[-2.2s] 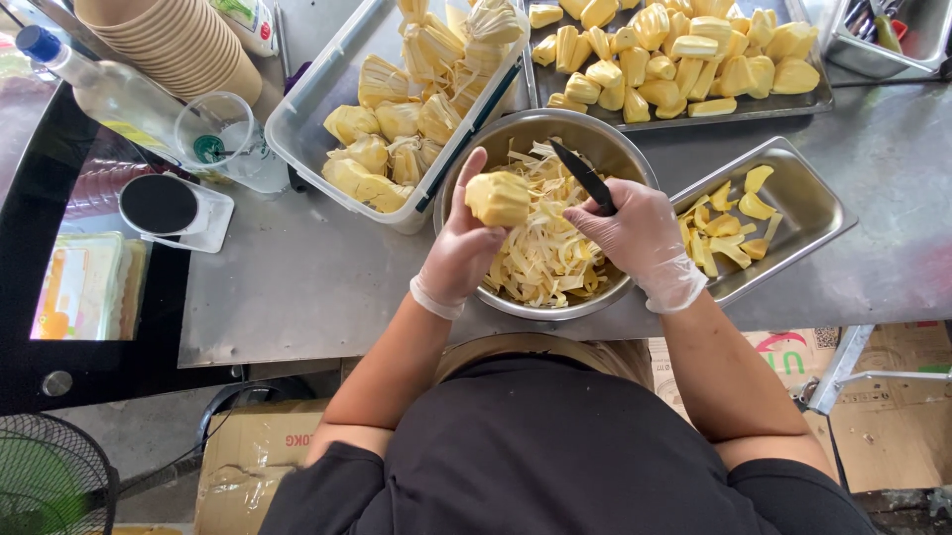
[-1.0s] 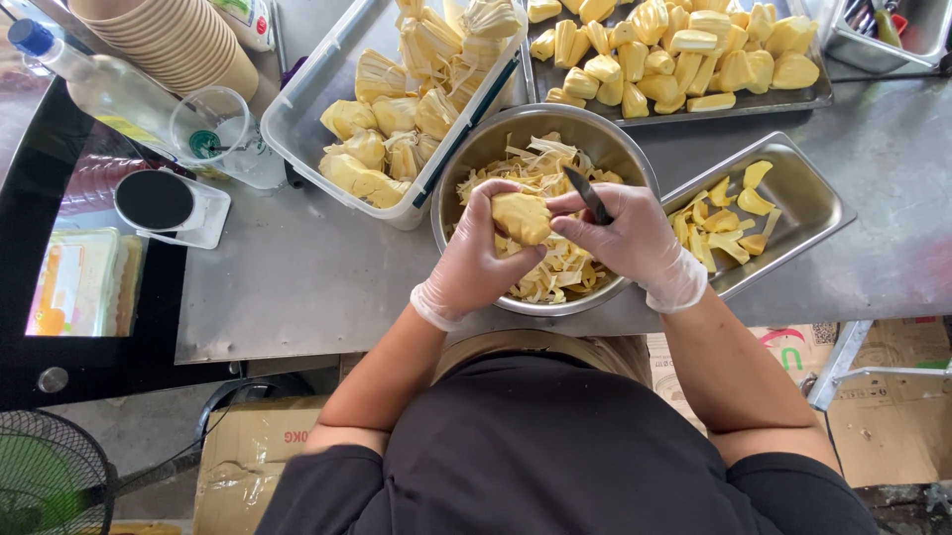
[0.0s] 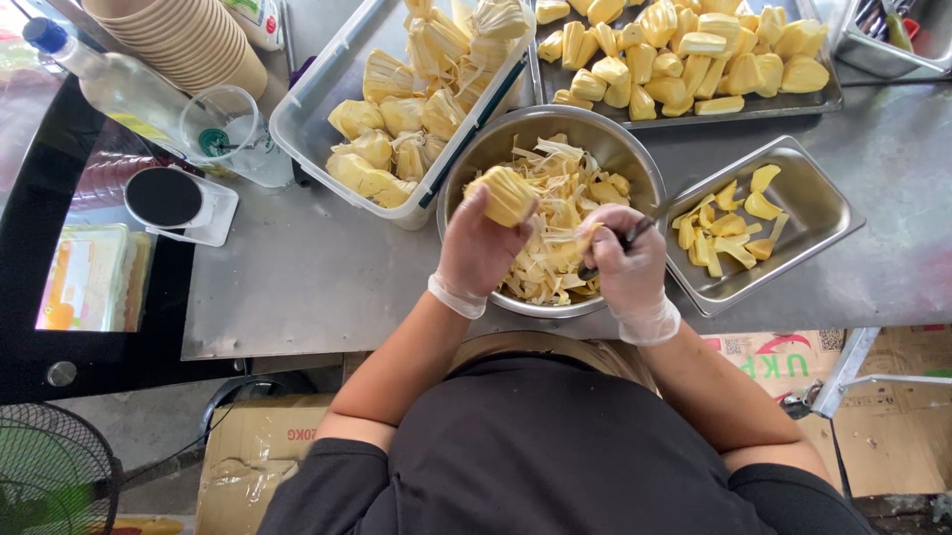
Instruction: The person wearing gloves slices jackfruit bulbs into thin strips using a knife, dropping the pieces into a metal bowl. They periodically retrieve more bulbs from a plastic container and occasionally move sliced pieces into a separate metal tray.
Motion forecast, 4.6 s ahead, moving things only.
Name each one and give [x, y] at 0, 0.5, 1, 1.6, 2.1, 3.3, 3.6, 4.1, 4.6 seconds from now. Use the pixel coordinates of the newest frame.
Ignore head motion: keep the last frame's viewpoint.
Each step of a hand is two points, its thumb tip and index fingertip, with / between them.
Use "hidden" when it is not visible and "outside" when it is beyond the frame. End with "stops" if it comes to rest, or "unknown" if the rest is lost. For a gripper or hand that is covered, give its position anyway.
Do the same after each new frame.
black-handled knife: [637, 230] [594, 189] [579, 209] [527, 225] [522, 221] [576, 174] [603, 195] [617, 199] [780, 17]
plump jackfruit bulb: [503, 196] [497, 190] [522, 213] [526, 222] [525, 218] [502, 212] [505, 209] [577, 195] [744, 38]
left hand: [476, 187]/[504, 171] [466, 197]/[516, 168] [545, 241]/[529, 174] [544, 238]/[521, 182] [548, 243]/[532, 183] [528, 246]/[512, 168] [536, 237]/[514, 174] [543, 222]/[530, 164] [531, 273]/[510, 280]
right hand: [595, 229]/[587, 236] [587, 218]/[594, 164] [595, 241]/[600, 182] [547, 255]/[558, 186] [548, 248]/[555, 178] [591, 204]/[592, 165] [578, 216]/[578, 211] [601, 206]/[569, 199] [739, 34]/[751, 51]

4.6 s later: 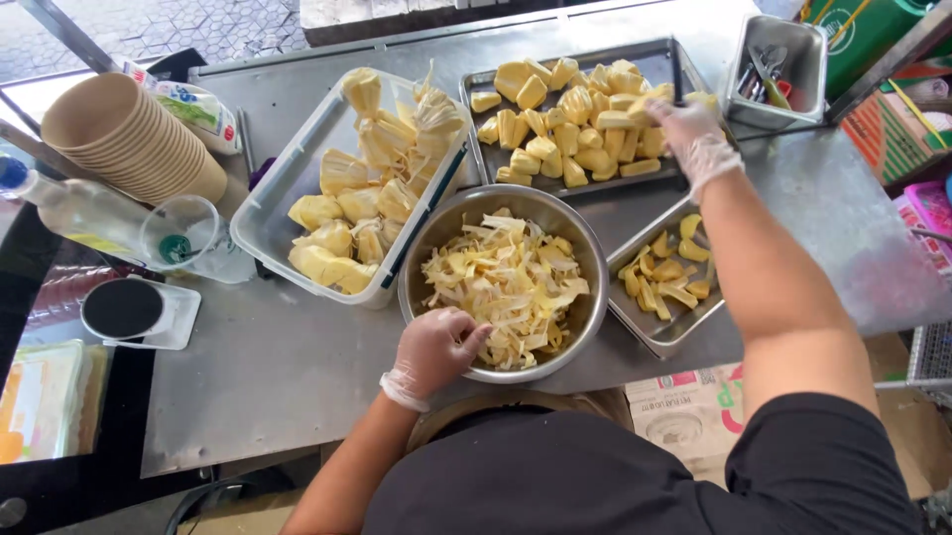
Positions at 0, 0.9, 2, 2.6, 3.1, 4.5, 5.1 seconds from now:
black-handled knife: [677, 86] [671, 201] [676, 325] [576, 295] [500, 261] [456, 283] [438, 265]
oblong jackfruit bulb: [361, 89] [365, 72] [379, 86] [403, 147] [464, 301] [441, 283] [439, 283]
left hand: [488, 330]/[470, 339] [378, 118]/[370, 73] [382, 97]/[381, 59] [406, 164]/[402, 130] [481, 309]/[469, 263] [480, 295]/[458, 256] [473, 290]/[451, 254]
right hand: [646, 102]/[659, 114] [650, 196]/[643, 172] [670, 333]/[652, 304] [571, 294]/[553, 251] [497, 302]/[498, 281] [485, 301]/[478, 239] [473, 288]/[460, 229]

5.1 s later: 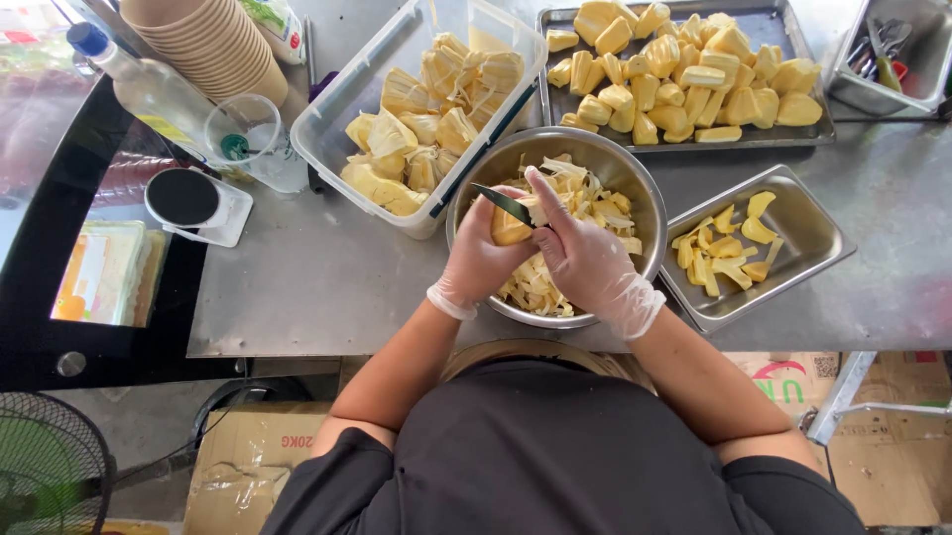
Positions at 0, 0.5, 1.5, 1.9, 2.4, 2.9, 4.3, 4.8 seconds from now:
black-handled knife: [509, 207] [551, 205] [577, 214] [542, 221] [531, 225] [522, 189] [609, 181] [536, 239]
oblong jackfruit bulb: [513, 221] [518, 226] [535, 225] [511, 218] [509, 220] [516, 225] [508, 238] [505, 228]
left hand: [538, 238]/[522, 198] [540, 260]/[525, 193] [540, 261]/[526, 205] [529, 232]/[520, 186] [525, 231]/[516, 195] [537, 234]/[525, 201] [510, 268]/[517, 211] [519, 250]/[519, 207]
right hand: [539, 236]/[539, 172] [563, 235]/[548, 193] [544, 245]/[551, 207] [566, 245]/[571, 183] [552, 246]/[555, 182] [553, 226]/[542, 184] [582, 208]/[579, 205] [556, 256]/[556, 195]

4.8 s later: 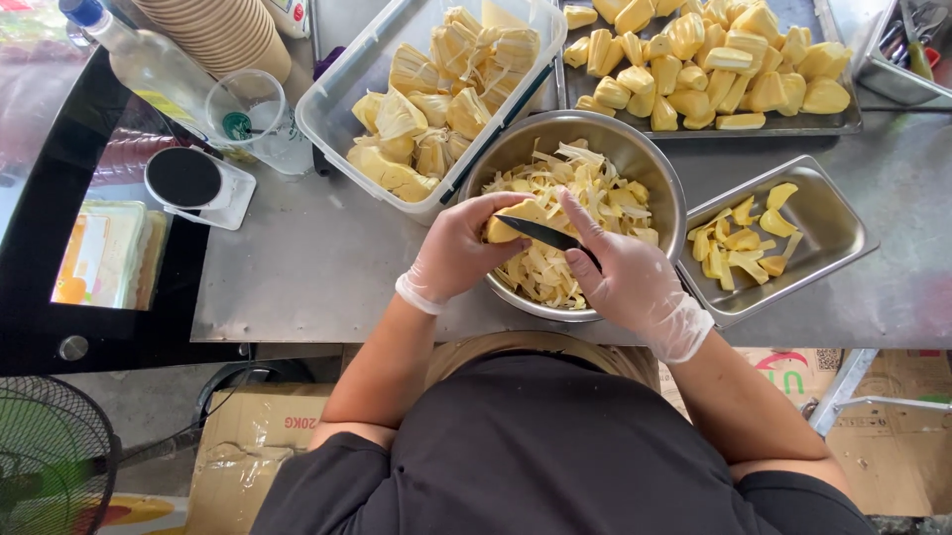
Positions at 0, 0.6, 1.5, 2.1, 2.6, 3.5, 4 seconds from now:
black-handled knife: [546, 235] [528, 217] [610, 189] [598, 185] [636, 195] [847, 31] [788, 152]
oblong jackfruit bulb: [513, 223] [528, 238] [485, 190] [491, 184] [529, 197] [800, 55] hidden
left hand: [527, 246]/[528, 201] [537, 264]/[533, 231] [463, 196]/[483, 168] [483, 195]/[489, 170] [546, 228]/[514, 196] [560, 284]/[547, 212] [380, 158]/[355, 116]
right hand: [567, 253]/[567, 189] [560, 240]/[539, 201] [616, 188]/[586, 170] [605, 189]/[578, 184] [612, 202]/[594, 183] [786, 40]/[796, 39] [783, 86]/[770, 91]

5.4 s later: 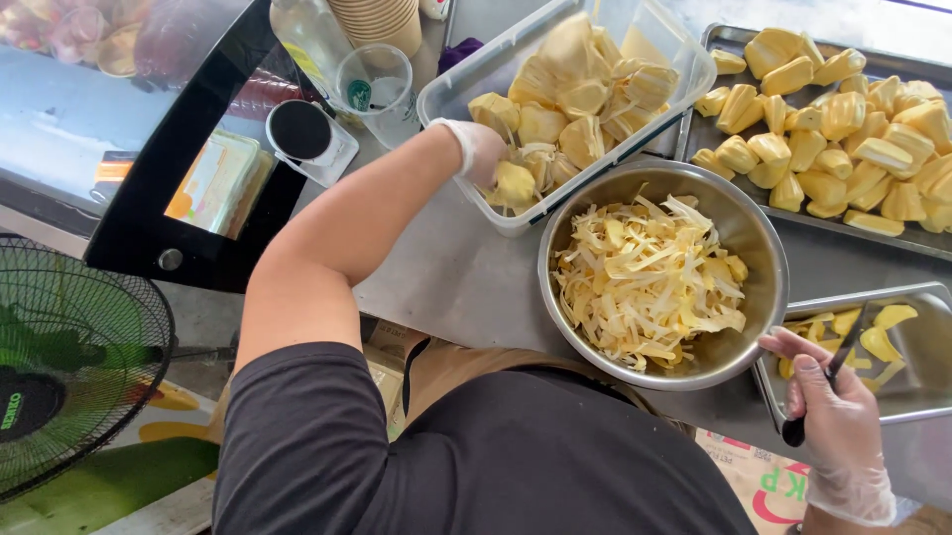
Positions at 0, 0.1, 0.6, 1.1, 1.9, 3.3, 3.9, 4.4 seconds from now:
black-handled knife: [831, 370] [828, 374] [642, 134] [694, 156] [599, 150] [632, 261] [636, 245] [626, 228]
fibrous jackfruit bulb: [512, 183] [516, 166] [589, 163] [595, 148] [554, 172] [572, 249] [587, 261] [585, 255]
ribbed jackfruit bulb: [494, 166] [495, 163] [558, 157] [533, 112] hidden [554, 52] stops
left hand: [488, 191]/[491, 171] [503, 171]/[505, 146] [575, 175]/[578, 108] [499, 88]/[532, 76] [557, 147]/[534, 83] [594, 257]/[582, 220] [605, 261]/[593, 228] [605, 263]/[597, 224]
right hand: [803, 357]/[781, 335] [799, 361]/[775, 339] [586, 178]/[613, 104] [611, 143]/[654, 100] [550, 185]/[574, 141] [637, 276]/[629, 216] [637, 263]/[637, 218] [630, 251]/[628, 227]

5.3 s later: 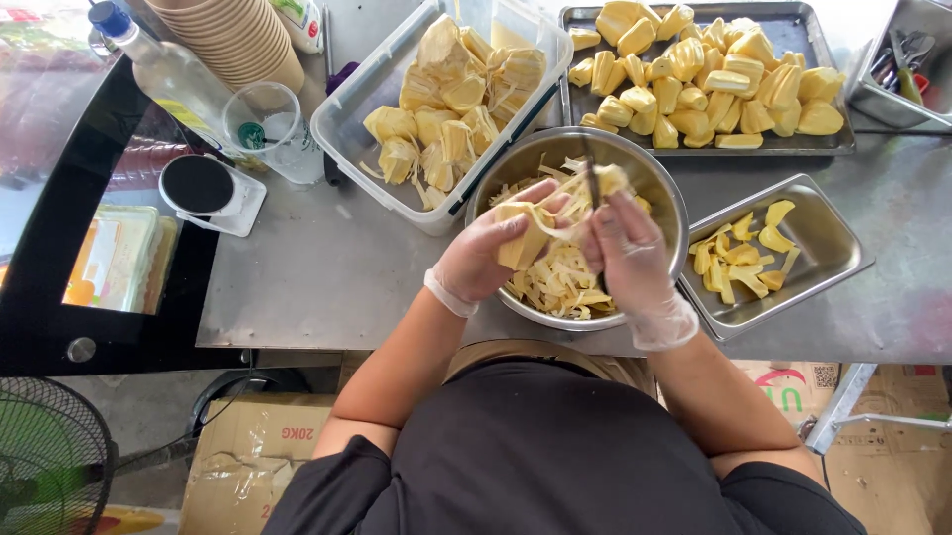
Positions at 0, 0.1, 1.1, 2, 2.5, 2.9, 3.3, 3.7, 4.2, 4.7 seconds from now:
black-handled knife: [593, 196] [621, 182] [592, 211] [526, 242] [538, 229] [548, 225] [565, 221] [626, 207] [596, 212] [595, 209]
fibrous jackfruit bulb: [522, 235] [537, 237] [514, 215] [525, 215] [535, 222] [537, 232] [542, 245] [481, 198] [530, 204] [533, 210]
left hand: [520, 213]/[550, 183] [526, 222]/[557, 198] [527, 239]/[521, 182] [530, 233]/[527, 185] [541, 244]/[544, 195] [544, 248]/[545, 196] [555, 265]/[553, 211] [490, 203]/[508, 169] [509, 197]/[527, 172] [521, 203]/[537, 191]
right hand: [598, 217]/[585, 202] [627, 204]/[615, 178] [606, 237]/[595, 207] [548, 258]/[543, 198] [564, 253]/[555, 191] [569, 244]/[559, 183] [573, 238]/[561, 200] [629, 206]/[617, 183] [566, 245]/[578, 207] [575, 224]/[583, 218]

